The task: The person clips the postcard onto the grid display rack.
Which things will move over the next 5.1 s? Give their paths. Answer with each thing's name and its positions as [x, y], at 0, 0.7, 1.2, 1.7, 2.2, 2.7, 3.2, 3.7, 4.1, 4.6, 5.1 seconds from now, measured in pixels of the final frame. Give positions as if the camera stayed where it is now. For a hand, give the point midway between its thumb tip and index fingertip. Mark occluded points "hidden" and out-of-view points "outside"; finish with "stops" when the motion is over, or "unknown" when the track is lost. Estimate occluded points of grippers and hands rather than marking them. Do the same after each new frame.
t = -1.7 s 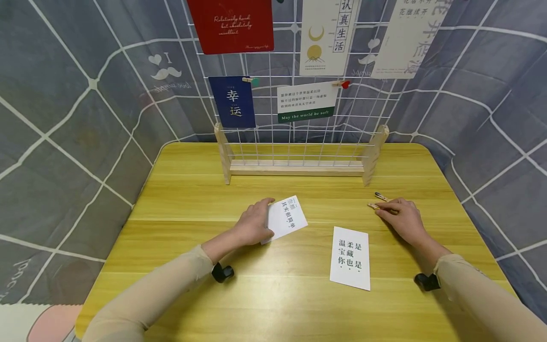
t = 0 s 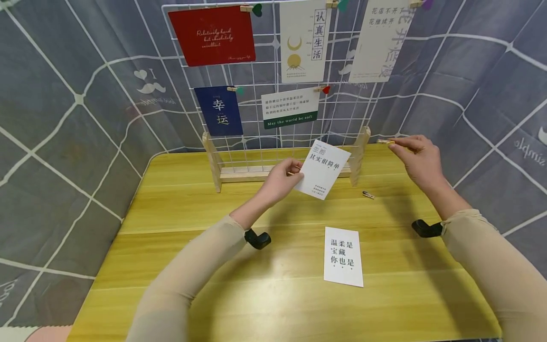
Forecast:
white postcard with gray and black text: [322, 170] [345, 136] [351, 125] [353, 119] stops
wooden clip with yellow heart: [386, 142] [388, 108] [389, 100] [389, 97] [390, 95] [386, 98] stops
left hand: [301, 171] [323, 141] [330, 131] [333, 125] [336, 123] [336, 125] [336, 126] [334, 126] [334, 125] [334, 126] [332, 129]
right hand: [389, 143] [389, 110] [392, 101] [393, 98] [391, 96] [388, 97] stops

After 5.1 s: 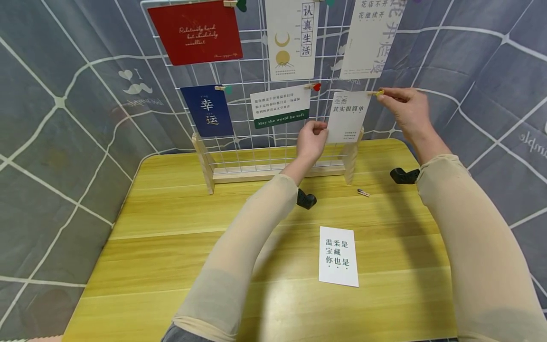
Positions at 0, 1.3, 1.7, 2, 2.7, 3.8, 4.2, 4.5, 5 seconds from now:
white postcard with large green characters: [338, 256] [338, 256] [338, 256] [338, 256] [338, 256] [338, 257] [337, 257] [330, 254] [318, 250]
left hand: [324, 127] [307, 149] [306, 161] [305, 171] [311, 193] [329, 244] [333, 259] unknown
right hand: [378, 92] [386, 110] [380, 130] [376, 144] [363, 179] [363, 191] [361, 191] stops

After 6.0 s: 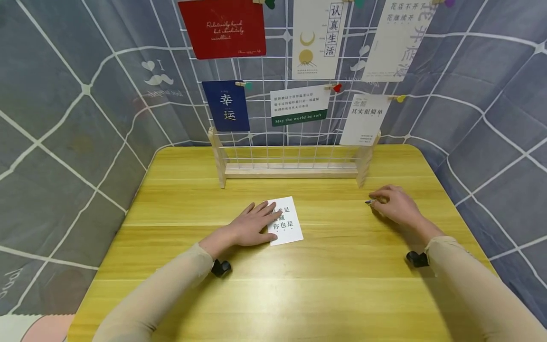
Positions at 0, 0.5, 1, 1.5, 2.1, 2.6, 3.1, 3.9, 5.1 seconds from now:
white postcard with large green characters: hidden hidden hidden [284, 220] [281, 218] [278, 216] [275, 214] [275, 209] [280, 208]

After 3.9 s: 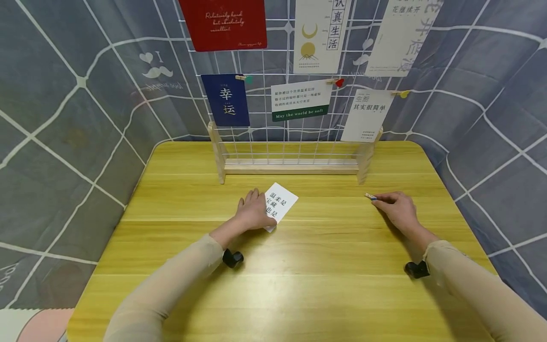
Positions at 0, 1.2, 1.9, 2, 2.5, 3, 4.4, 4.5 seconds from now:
white postcard with large green characters: [275, 206] [280, 205] [280, 206] [280, 207] [278, 197] [275, 178] [271, 151] [271, 150]
wooden clip with blue heart: [372, 198] [372, 197] [370, 198] [369, 197] [361, 182] [339, 166] [301, 135] [299, 134]
left hand: [266, 208] [266, 200] [266, 200] [267, 200] [264, 191] [260, 177] [256, 154] [255, 153]
right hand: [373, 198] [372, 197] [372, 197] [372, 197] [361, 183] [338, 167] [304, 136] [301, 135]

